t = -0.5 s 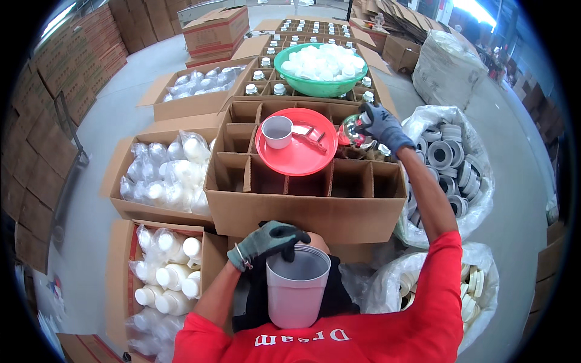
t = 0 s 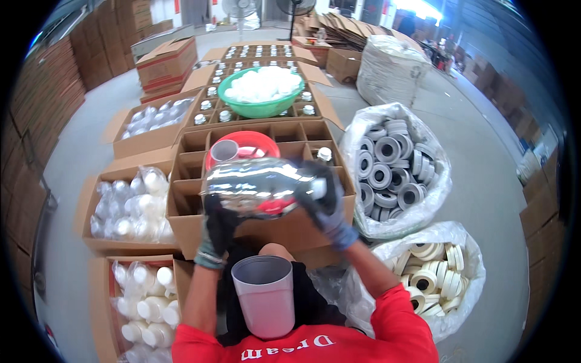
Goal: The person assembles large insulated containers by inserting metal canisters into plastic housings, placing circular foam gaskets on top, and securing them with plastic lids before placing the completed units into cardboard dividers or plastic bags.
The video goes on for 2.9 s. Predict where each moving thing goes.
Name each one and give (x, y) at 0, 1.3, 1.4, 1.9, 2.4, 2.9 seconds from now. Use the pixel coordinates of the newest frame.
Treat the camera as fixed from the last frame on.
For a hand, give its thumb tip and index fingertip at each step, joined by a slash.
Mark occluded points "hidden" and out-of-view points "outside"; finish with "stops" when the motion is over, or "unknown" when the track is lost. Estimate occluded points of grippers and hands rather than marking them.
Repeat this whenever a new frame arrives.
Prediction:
shiny silver canister with white cap: (261, 188) (250, 289) (250, 283) (274, 266) (256, 273) (256, 282)
light grey plastic housing: (264, 296) (235, 302) (234, 299) (230, 271) (266, 289) (273, 279)
left hand: (217, 198)/(225, 189) (241, 310)/(241, 293) (243, 310)/(243, 294) (193, 273)/(198, 265) (257, 280)/(259, 264) (260, 275)/(254, 263)
right hand: (298, 194)/(309, 169) (255, 315)/(225, 261) (252, 310)/(226, 253) (266, 288)/(278, 241) (345, 236)/(349, 232) (368, 209)/(373, 210)

